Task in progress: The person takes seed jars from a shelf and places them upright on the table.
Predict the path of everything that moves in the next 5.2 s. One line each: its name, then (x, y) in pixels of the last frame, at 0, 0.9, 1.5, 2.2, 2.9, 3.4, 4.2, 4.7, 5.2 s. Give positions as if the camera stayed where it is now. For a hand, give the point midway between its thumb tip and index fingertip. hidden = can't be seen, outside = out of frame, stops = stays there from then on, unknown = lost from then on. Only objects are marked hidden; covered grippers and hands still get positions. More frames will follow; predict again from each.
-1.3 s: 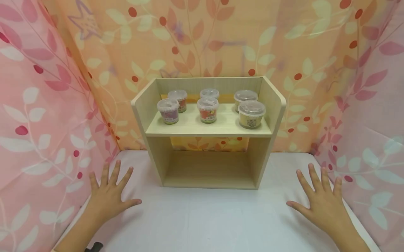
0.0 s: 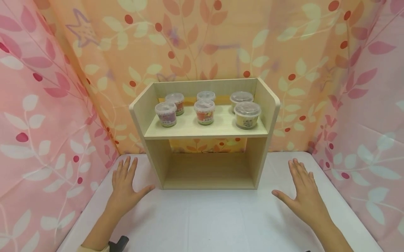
wide yellow-label seed jar: (247, 115) (247, 115) (247, 115) (247, 115) (247, 115) (245, 114) (240, 117) (242, 125) (242, 146)
left hand: (142, 174) (147, 160) (155, 166) (158, 169) (157, 170) stops
right hand: (282, 179) (279, 169) (273, 158) (260, 135) (254, 115) (245, 114) (240, 113) (244, 121) (245, 144)

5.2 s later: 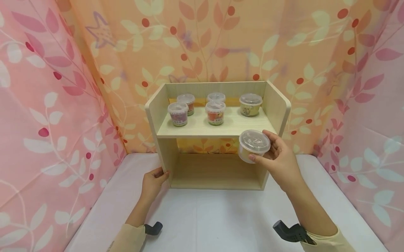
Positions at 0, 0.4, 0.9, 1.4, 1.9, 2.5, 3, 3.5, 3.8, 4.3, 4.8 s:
wide yellow-label seed jar: (254, 146) (253, 162) (253, 178) (249, 192) (247, 196) stops
right hand: (256, 143) (256, 161) (254, 177) (250, 190) (249, 195) (249, 195) (251, 187) (254, 168) (250, 149) (238, 116) (223, 106)

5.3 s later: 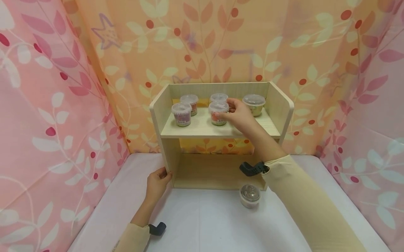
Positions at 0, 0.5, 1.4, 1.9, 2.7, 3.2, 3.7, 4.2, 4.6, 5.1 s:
small red-label seed jar: (218, 113) (217, 114) (223, 120) (226, 134) (225, 165) (222, 180) (219, 192) (219, 195) stops
right hand: (221, 105) (218, 107) (223, 112) (227, 129) (226, 163) (222, 179) (219, 191) (220, 194) (219, 188) (214, 170)

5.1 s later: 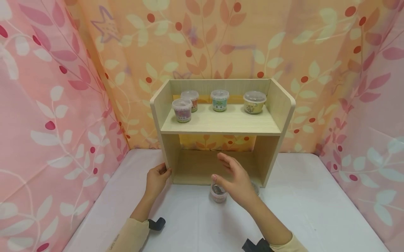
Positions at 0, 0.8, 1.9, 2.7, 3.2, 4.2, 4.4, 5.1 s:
small purple-label seed jar: (182, 111) (182, 111) (182, 111) (186, 112) (193, 115) (211, 160) (213, 168) (222, 189)
right hand: (214, 167) (201, 114) (183, 105) (186, 106) (194, 111) (212, 158) (216, 167) (222, 189)

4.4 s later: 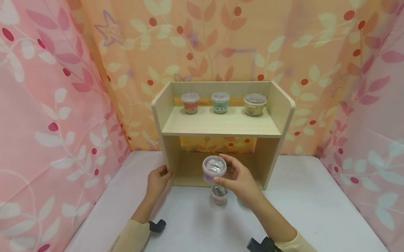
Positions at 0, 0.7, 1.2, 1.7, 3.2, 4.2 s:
small purple-label seed jar: (214, 169) (222, 191) (221, 205) (221, 213) (220, 216) (220, 216)
right hand: (216, 168) (223, 190) (222, 205) (222, 214) (248, 157) (258, 97)

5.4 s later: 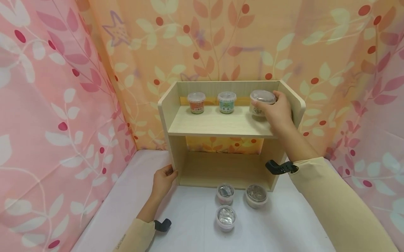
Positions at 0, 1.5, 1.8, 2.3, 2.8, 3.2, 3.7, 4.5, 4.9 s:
wide yellow-label seed jar: (262, 103) (273, 169) (271, 188) (266, 211) (264, 221) stops
right hand: (265, 95) (276, 167) (273, 186) (268, 209) (265, 220) (265, 221) (269, 219) (275, 167) (256, 130)

